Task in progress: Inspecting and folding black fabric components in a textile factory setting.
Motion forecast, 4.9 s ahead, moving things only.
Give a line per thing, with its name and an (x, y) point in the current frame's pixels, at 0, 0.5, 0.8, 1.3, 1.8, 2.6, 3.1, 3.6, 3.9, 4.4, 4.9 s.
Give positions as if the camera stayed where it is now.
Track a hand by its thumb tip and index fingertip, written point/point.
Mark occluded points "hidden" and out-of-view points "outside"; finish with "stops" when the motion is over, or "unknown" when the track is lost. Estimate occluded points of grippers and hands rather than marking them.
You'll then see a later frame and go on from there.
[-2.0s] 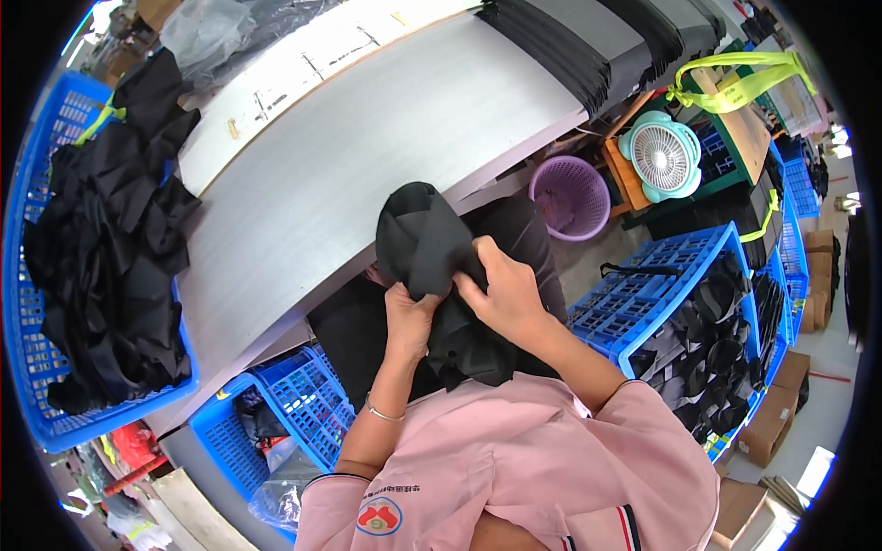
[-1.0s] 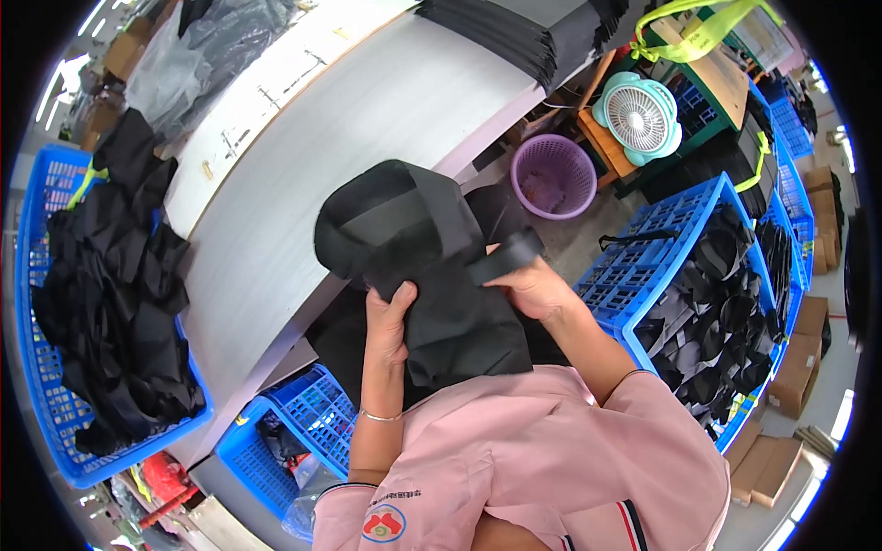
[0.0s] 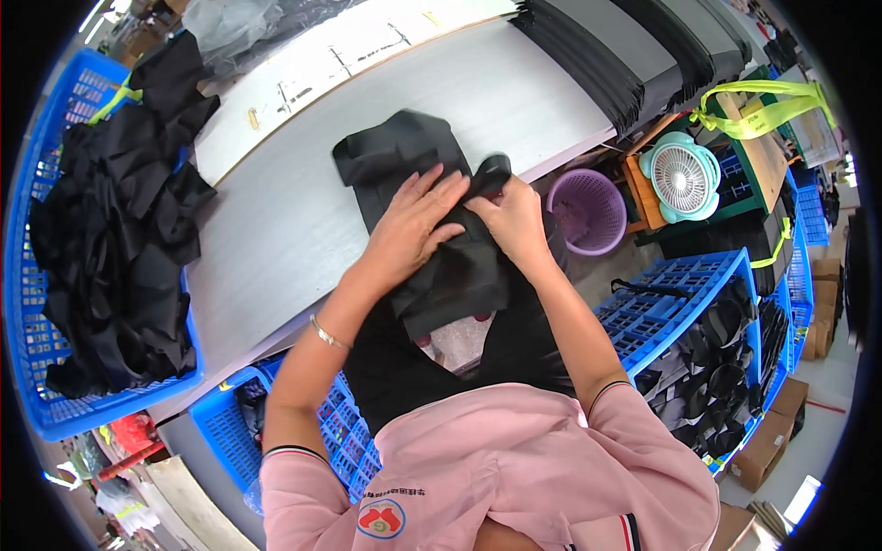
black fabric sleeve with loop: (425, 227) (426, 211) (415, 211) (426, 178) (432, 176) (430, 188) (530, 228) (718, 450) hidden hidden hidden
black fabric sleeve with loop: hidden hidden hidden hidden hidden hidden hidden hidden hidden (180, 209) (199, 181)
left hand: (454, 228)/(458, 182) (462, 203)/(441, 146) (456, 192)/(437, 141) (447, 162)/(415, 122) (443, 163)/(412, 123) (419, 176)/(404, 130) (495, 257)/(495, 209) (424, 246)/(426, 226) (424, 260)/(425, 239) (242, 200)/(223, 188) (201, 231)/(180, 215)
right hand: (473, 200)/(481, 186) (510, 302)/(515, 270) (490, 224)/(484, 198) (432, 256)/(458, 256) (462, 252)/(491, 248) (488, 236)/(498, 240) (562, 274)/(563, 264) (677, 475)/(681, 477) (687, 472)/(688, 475) (655, 284)/(663, 266) (515, 257)/(504, 240)

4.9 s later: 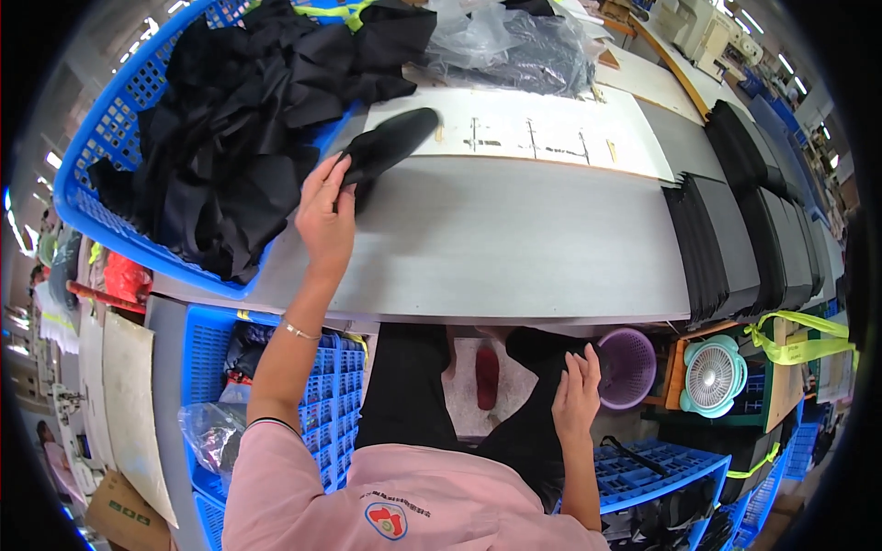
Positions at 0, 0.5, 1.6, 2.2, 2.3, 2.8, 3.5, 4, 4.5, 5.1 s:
black fabric sleeve with loop: (383, 147) (478, 255) (541, 359) (583, 356) (582, 357) (590, 362) (471, 309) (524, 401) (480, 450) (509, 498)
left hand: (351, 186)/(346, 159) (433, 221)/(418, 197) (570, 386)/(561, 319) (565, 407)/(570, 393) (567, 406)/(573, 392) (562, 387)/(569, 380) (450, 195)/(453, 192) (547, 382)/(537, 373) (494, 444)/(485, 431) (518, 473)/(531, 474)
right hand: (567, 374)/(569, 356) (525, 361)/(528, 345) (558, 359)/(556, 340) (554, 354)/(550, 332) (556, 355)/(550, 331) (626, 284)/(630, 254) (505, 394)/(501, 380) (568, 331)/(577, 311) (504, 365)/(500, 345) (450, 416)/(458, 410)

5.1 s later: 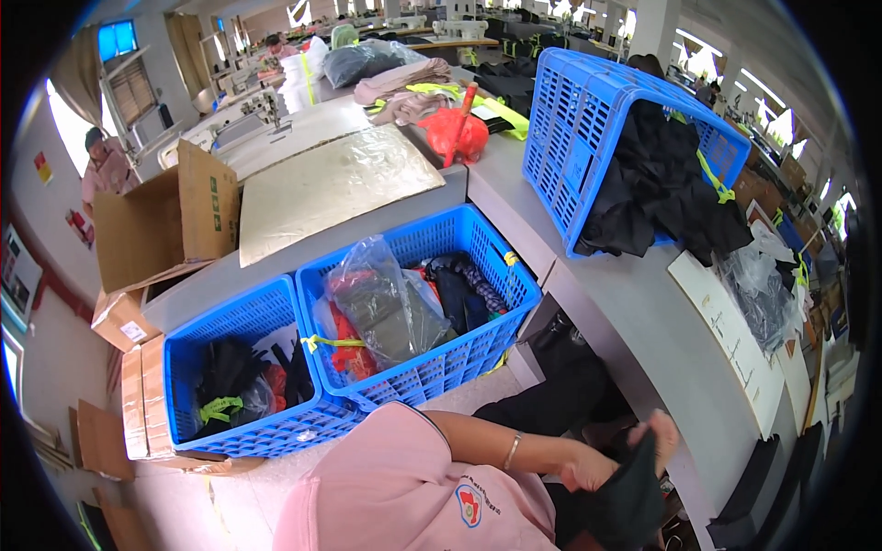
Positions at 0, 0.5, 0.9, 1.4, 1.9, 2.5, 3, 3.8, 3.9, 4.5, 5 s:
black fabric sleeve with loop: (623, 499) (602, 454) (587, 410) (637, 425) (617, 423) (646, 413) (632, 440) (664, 414) (673, 393) (678, 396) (690, 378)
left hand: (622, 496)/(623, 505) (653, 390)/(658, 392) (651, 350)/(651, 353) (649, 397)/(652, 381) (626, 422)/(630, 414) (607, 422)/(608, 426) outside (644, 307)/(658, 293) (651, 322)/(659, 319) (637, 436)/(663, 414) (686, 398)/(693, 389)
right hand: (647, 420)/(647, 424) (567, 418)/(564, 418) (640, 423)/(639, 425) (703, 422)/(696, 415) (651, 449)/(657, 439) (710, 424)/(704, 410) (696, 458)/(694, 441) (731, 433)/(730, 408) (745, 394)/(744, 375) (652, 439)/(664, 431) (676, 424)/(698, 421)

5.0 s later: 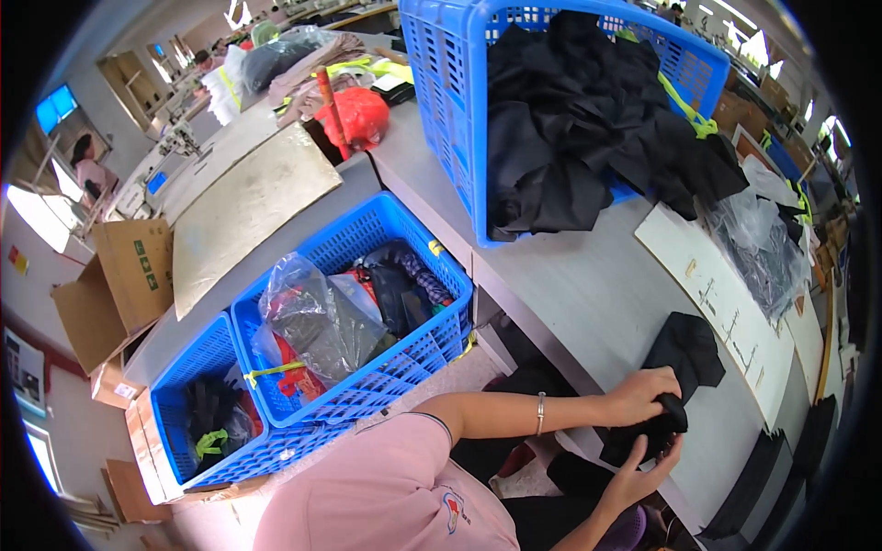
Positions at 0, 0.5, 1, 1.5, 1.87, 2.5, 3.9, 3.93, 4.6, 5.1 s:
black fabric sleeve with loop: (667, 383) (645, 378) (655, 376) (657, 336) (663, 336) (664, 331) (657, 309) (660, 311) (689, 357) (675, 368)
left hand: (660, 410)/(671, 398) (645, 443)/(648, 427) (647, 419)/(658, 418) (624, 339)/(633, 322) (635, 351)/(632, 336) (633, 338)/(631, 326) (623, 385)/(620, 364) (629, 382)/(626, 358) (645, 371)/(660, 363) (619, 393)/(625, 344)
right hand: (647, 441)/(678, 434) (657, 424)/(676, 412) (673, 427)/(677, 424) (668, 397)/(679, 395) (654, 386)/(674, 386) (677, 382)/(688, 379) (640, 360)/(652, 361) (641, 361)/(653, 362) (672, 433)/(694, 422) (691, 461)/(722, 461)

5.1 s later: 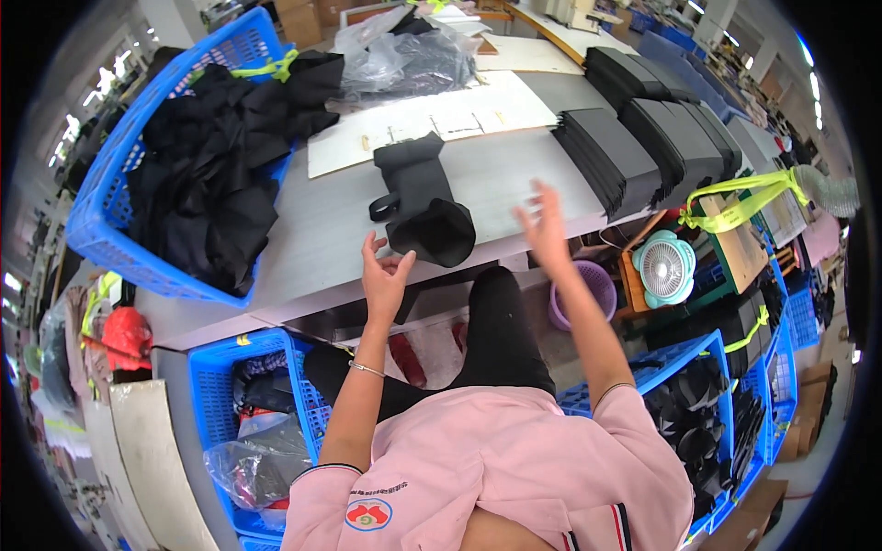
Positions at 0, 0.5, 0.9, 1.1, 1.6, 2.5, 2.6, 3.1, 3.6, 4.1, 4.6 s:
black fabric sleeve with loop: (422, 197) (422, 197) (422, 197) (422, 197) (422, 197) (424, 192) (426, 193) (483, 217) (520, 211) (517, 214) (505, 213)
dark gray insert panel: (613, 141) (612, 139) (547, 180) (536, 218) (527, 280) (469, 273) (473, 272) (498, 277) (519, 283) (508, 288) (505, 294)
left hand: (410, 255)/(375, 233) (455, 296)/(441, 274) (476, 262)/(450, 233) (473, 271)/(467, 261) (509, 278)/(548, 287) (418, 251)/(418, 238) (418, 247)/(421, 232) (482, 285)/(486, 258) (493, 272)/(497, 229) (488, 268)/(497, 230) (484, 264)/(485, 231)
right hand: (519, 211)/(537, 181) (619, 164)/(625, 164) (572, 213)/(577, 212) (531, 267)/(539, 267) (533, 328)/(524, 333) (498, 299)/(495, 274) (495, 298)/(493, 272) (492, 256)/(485, 243) (532, 233)/(517, 227) (526, 239)/(513, 229) (519, 240)/(506, 232)

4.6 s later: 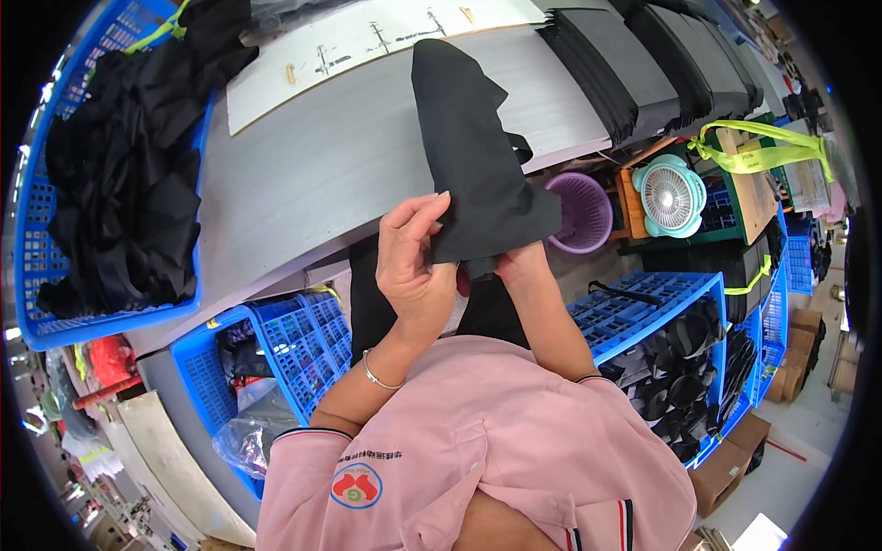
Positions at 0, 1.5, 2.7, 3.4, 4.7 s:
black fabric sleeve with loop: (475, 158) (437, 148) (436, 146) (445, 151) (465, 142)
dark gray insert panel: (480, 267) (475, 252) (466, 242) (467, 246) hidden
left hand: (449, 235)/(444, 198) (420, 229)/(449, 201) (428, 278)/(419, 257) (438, 247)/(454, 205) (423, 248)/(411, 214)
right hand: (496, 190)/(479, 174) (472, 182)/(459, 174) (465, 169)/(452, 165) (474, 178)/(463, 169) (447, 189)/(454, 164)

